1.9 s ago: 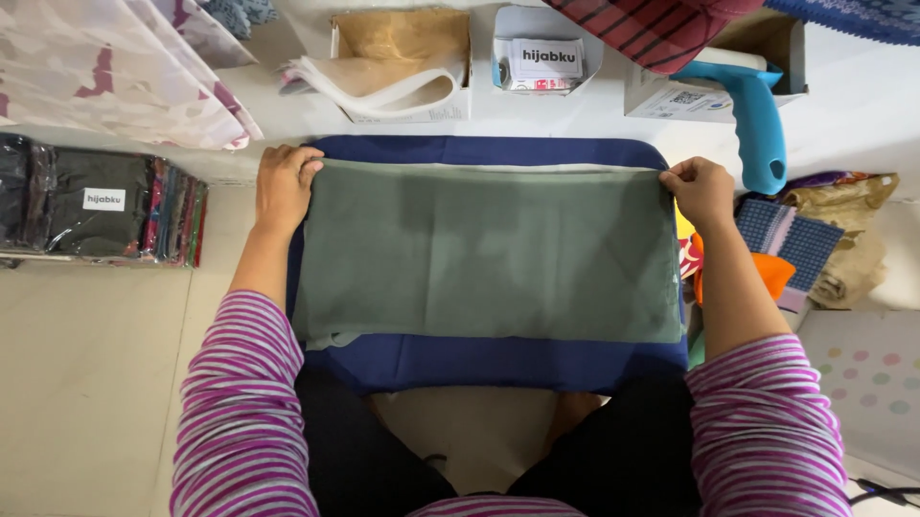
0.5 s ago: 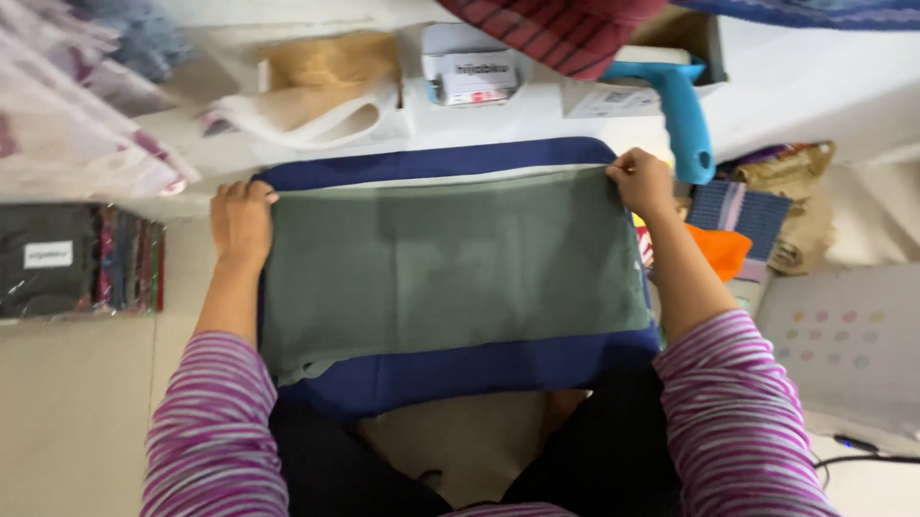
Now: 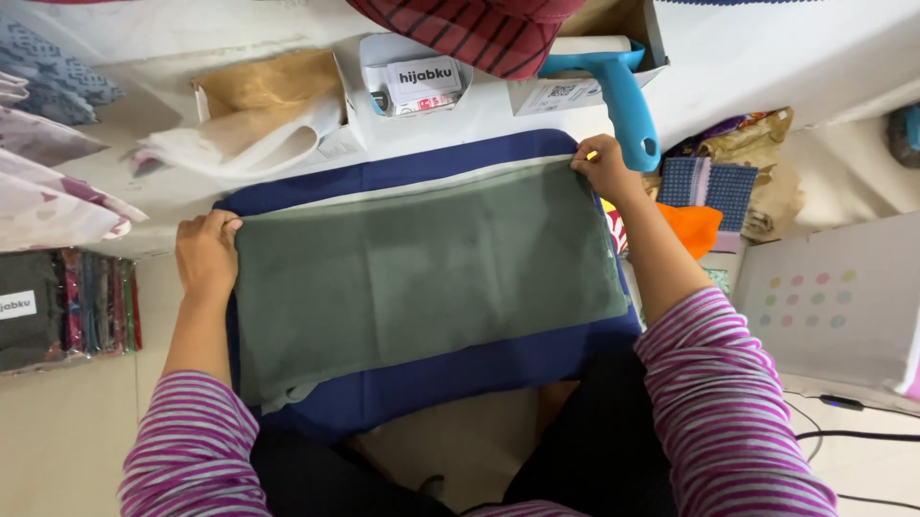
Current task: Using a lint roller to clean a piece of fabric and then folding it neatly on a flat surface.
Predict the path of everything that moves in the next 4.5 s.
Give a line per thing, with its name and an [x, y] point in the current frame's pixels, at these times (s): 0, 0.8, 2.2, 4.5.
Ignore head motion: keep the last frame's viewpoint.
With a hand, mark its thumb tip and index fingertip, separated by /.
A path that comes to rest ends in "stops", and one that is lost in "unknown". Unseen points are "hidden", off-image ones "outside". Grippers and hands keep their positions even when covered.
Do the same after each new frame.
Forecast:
gray-green fabric: [428, 280] [427, 272] [419, 280] [453, 280]
left hand: [238, 220]/[231, 225] [222, 211]/[215, 215] [148, 268]/[151, 259] unknown
right hand: [574, 163]/[575, 159] [581, 160]/[577, 154] [644, 163]/[640, 160] outside

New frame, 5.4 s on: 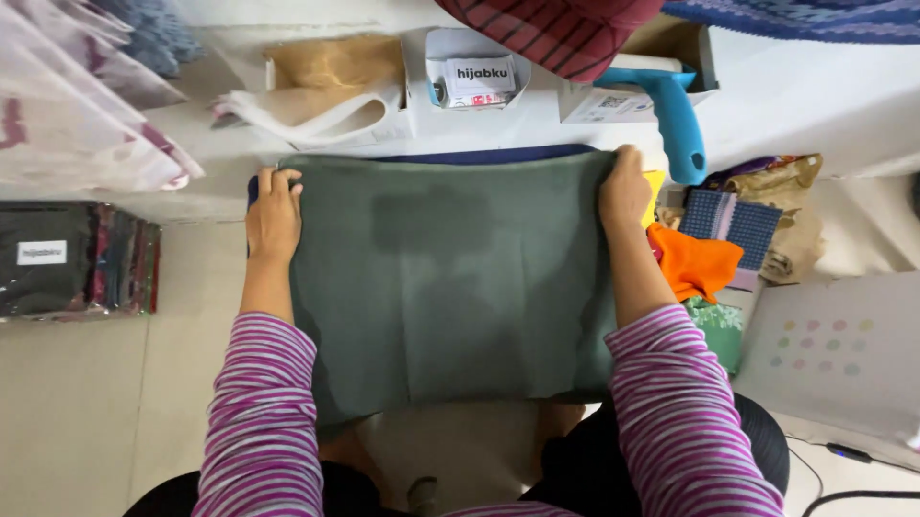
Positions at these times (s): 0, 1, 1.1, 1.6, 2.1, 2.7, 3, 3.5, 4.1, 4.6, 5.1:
blue lint roller: [667, 98] [667, 98] [667, 98] [667, 98] [667, 98] [667, 98] [667, 98] [667, 98] [667, 98] [667, 98] [786, 56]
left hand: [295, 184]/[294, 180] [312, 220]/[281, 204] [382, 241]/[363, 214] [273, 317]/[251, 307] [294, 377]/[272, 384] [288, 387]/[263, 381] [289, 396]/[268, 394] [318, 355]/[300, 334] [376, 314]/[347, 275] [267, 248]/[233, 239] [278, 289]/[249, 251]
right hand: [629, 166]/[625, 155] [578, 204]/[607, 174] [509, 240]/[520, 200] [673, 284]/[687, 263] [621, 358]/[642, 364] [625, 362]/[645, 352] [635, 382]/[652, 365] [584, 352]/[599, 322] [526, 310]/[535, 265] [749, 155]/[725, 171] [800, 142]/[814, 94]

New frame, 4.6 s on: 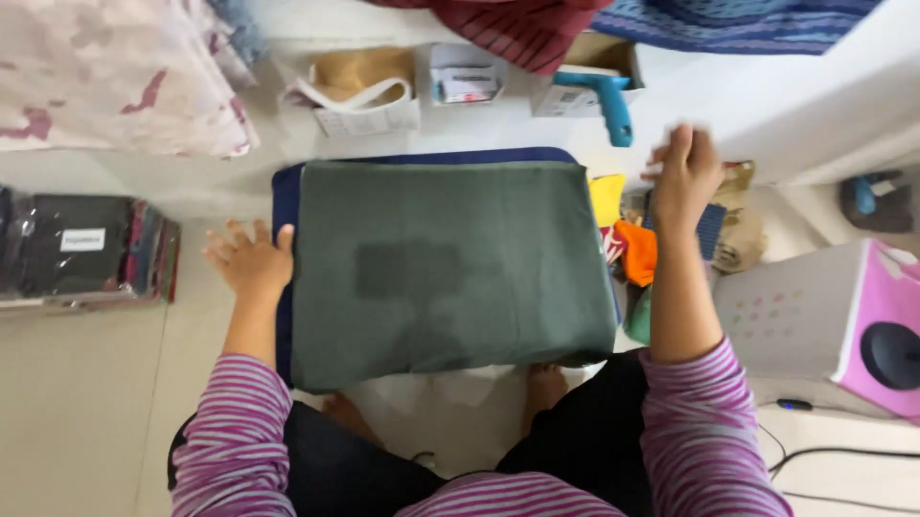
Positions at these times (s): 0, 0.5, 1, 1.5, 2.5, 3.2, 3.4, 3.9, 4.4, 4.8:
blue lint roller: [607, 95] [677, 43] [370, 277] [520, 251] [503, 217] [387, 192] [393, 184] [594, 204] [402, 181] [540, 195]
left hand: [290, 225]/[259, 221] [303, 253]/[277, 224] [315, 326]/[300, 269] [318, 327]/[301, 270] [343, 239]/[330, 215] [346, 229]/[327, 205] stops
right hand: [673, 128]/[658, 142] [695, 105]/[700, 72] [406, 281]/[379, 273] [555, 259]/[530, 243] [533, 224]/[516, 207] [413, 200]/[398, 184] [422, 191]/[405, 174] [620, 213]/[611, 192] [430, 193]/[415, 176] [564, 208]/[553, 187]

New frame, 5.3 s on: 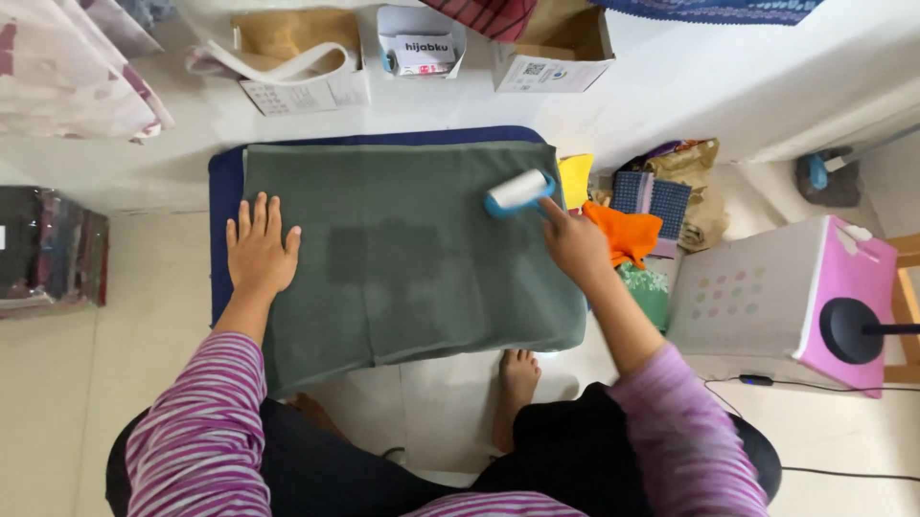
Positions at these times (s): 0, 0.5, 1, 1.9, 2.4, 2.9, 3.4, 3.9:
blue lint roller: [529, 201] [492, 200] [446, 149] [326, 198] [230, 170] [352, 271] [595, 235] [574, 33]
left hand: [297, 227]/[273, 201] [296, 227]/[273, 201] [288, 228]/[266, 201] [271, 289]/[242, 244] [264, 309]/[233, 260] [254, 323]/[240, 264] [259, 318]/[253, 275] [274, 262]/[268, 229]
right hand: [544, 222]/[541, 198] [512, 221]/[509, 201] [459, 174]/[457, 154] [340, 217]/[330, 194] [250, 193]/[237, 170] [392, 274]/[364, 268] [635, 249]/[618, 230] [613, 58]/[600, 35]

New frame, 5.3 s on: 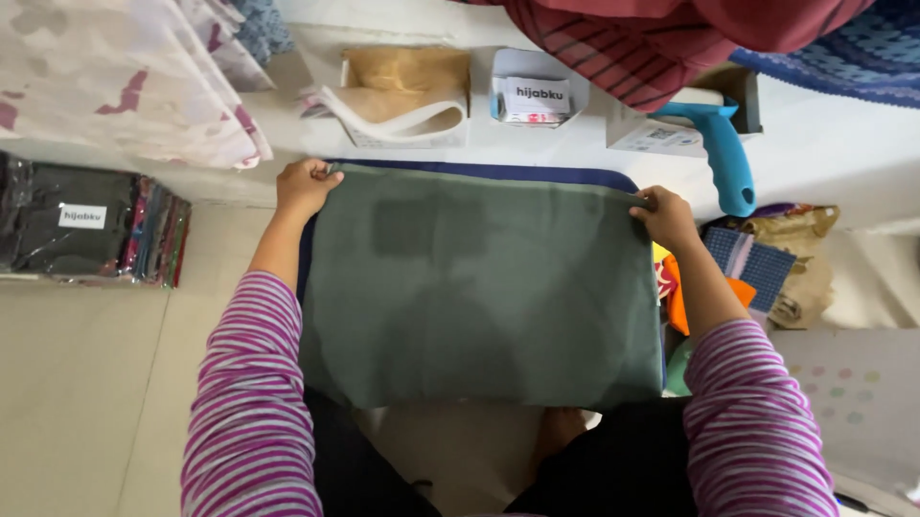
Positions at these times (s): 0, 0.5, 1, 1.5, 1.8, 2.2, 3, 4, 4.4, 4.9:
gray-green fabric: [482, 287] [477, 297] [478, 353] [476, 353] [472, 351] [475, 354] [484, 398] [472, 295] stops
left hand: [341, 178]/[327, 172] [309, 206]/[305, 192] [292, 388]/[297, 387] [288, 413]/[301, 408] [288, 415]/[302, 406] [321, 314]/[317, 301] [277, 369]/[267, 367] [306, 191]/[295, 187] [322, 203]/[314, 188] [388, 256]/[388, 219]
right hand: [629, 212]/[638, 197] [677, 224]/[683, 215] [666, 393]/[657, 381] [658, 411]/[644, 402] [655, 419]/[641, 408] [662, 339]/[661, 323] [705, 389]/[705, 392] [652, 204]/[654, 201] [624, 209]/[630, 201] [550, 244]/[559, 210]

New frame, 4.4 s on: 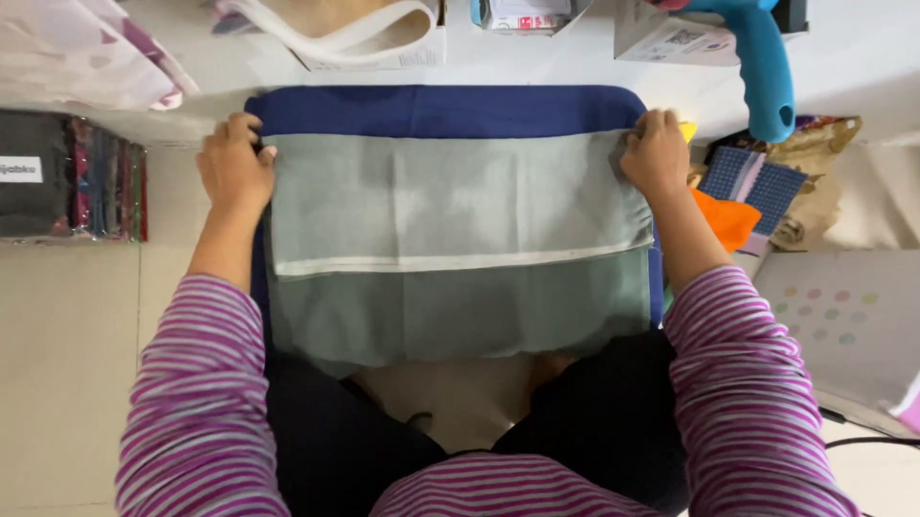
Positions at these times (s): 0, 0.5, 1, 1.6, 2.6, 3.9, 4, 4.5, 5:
gray-green fabric: [460, 244] [453, 250] [453, 250] [466, 248] [451, 263] [464, 198] stops
left hand: [276, 147]/[263, 129] [358, 209]/[354, 165] [288, 248]/[278, 203] [270, 263]/[291, 252] [308, 380]/[302, 373] [250, 149]/[271, 120] [263, 139]/[271, 121] [265, 141]/[256, 115] [278, 142]/[260, 137]
right hand: [628, 137]/[636, 128] [544, 185]/[554, 143] [644, 248]/[641, 210] [652, 244]/[643, 249] [603, 361]/[605, 353] [647, 140]/[657, 159] [641, 144]/[648, 155] stops

